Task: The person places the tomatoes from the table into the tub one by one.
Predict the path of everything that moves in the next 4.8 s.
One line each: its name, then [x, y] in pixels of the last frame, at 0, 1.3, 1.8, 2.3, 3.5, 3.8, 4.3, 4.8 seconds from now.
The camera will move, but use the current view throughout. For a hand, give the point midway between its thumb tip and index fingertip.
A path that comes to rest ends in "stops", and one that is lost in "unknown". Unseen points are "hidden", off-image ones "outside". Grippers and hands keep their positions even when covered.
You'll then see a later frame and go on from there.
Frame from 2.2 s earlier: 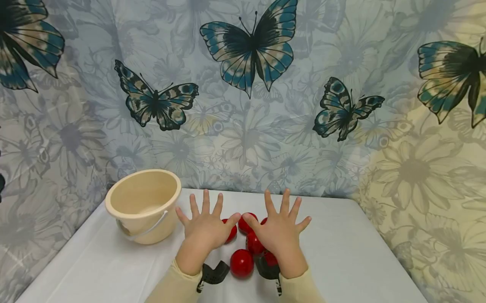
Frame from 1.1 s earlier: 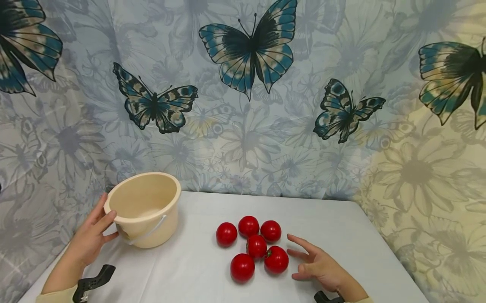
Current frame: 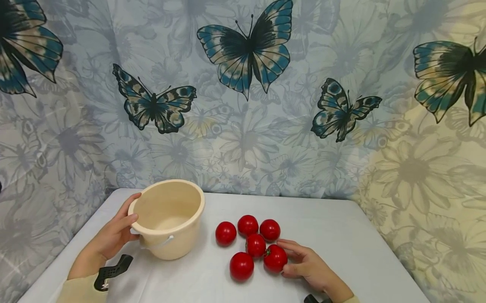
red tomato: [275, 259] [292, 242] [266, 226] [221, 208] [186, 204] [186, 204] [173, 229] [173, 229]
right hand: [285, 253] [305, 237] [278, 220] [234, 203] [195, 199] [195, 199] [195, 200] [223, 202]

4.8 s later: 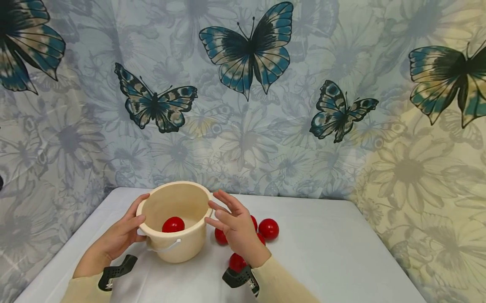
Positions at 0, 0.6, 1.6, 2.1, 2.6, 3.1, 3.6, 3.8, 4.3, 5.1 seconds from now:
red tomato: [268, 229] [268, 229] [268, 229] [268, 229] [268, 229] [268, 229] [273, 227] [275, 224] [280, 219] [253, 202]
right hand: [223, 200] [296, 208] [284, 226] [279, 229] [278, 231] [278, 231] [284, 226] [287, 223] [295, 218] [269, 199]

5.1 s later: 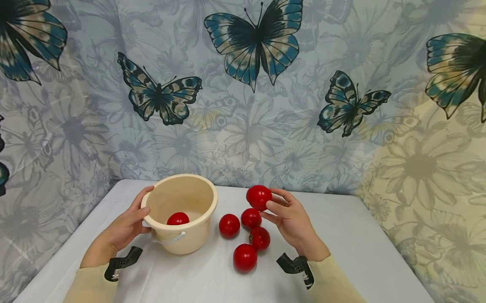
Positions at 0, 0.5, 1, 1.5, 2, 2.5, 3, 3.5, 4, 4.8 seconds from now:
red tomato: [259, 198] [224, 187] [207, 185] [203, 188] [195, 219] stops
right hand: [275, 194] [239, 183] [220, 181] [215, 184] [215, 186] [227, 188] [262, 206] [267, 241] [265, 251] [251, 260]

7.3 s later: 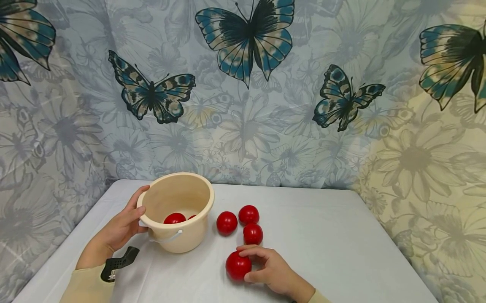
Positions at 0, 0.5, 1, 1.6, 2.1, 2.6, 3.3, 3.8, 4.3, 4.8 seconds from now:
red tomato: [238, 265] [242, 258] [256, 238] [257, 213] [238, 196] [213, 183] [197, 181] [196, 182] [188, 216] [188, 216]
right hand: [246, 265] [252, 255] [267, 235] [269, 209] [250, 191] [223, 177] [201, 179] [200, 180] [200, 181] [213, 172]

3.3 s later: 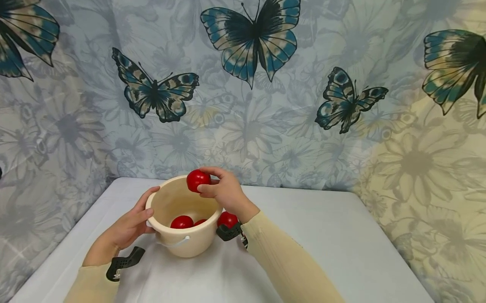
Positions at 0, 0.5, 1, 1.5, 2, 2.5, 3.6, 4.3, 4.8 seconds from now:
red tomato: [199, 181] [198, 182] [189, 216] stops
right hand: [204, 179] [202, 179] [203, 181] [215, 172] [256, 174] [282, 199] [272, 234] [264, 237] [263, 237]

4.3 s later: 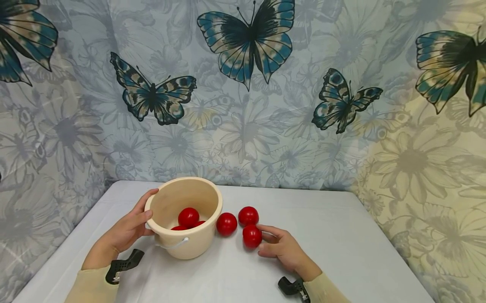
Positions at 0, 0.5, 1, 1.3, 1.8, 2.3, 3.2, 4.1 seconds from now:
red tomato: [252, 237] [252, 237] [254, 237] [254, 237] [256, 237] [260, 232] [270, 218] [257, 204]
right hand: [263, 237] [261, 237] [263, 236] [263, 236] [264, 235] [271, 230] [284, 214] [271, 199]

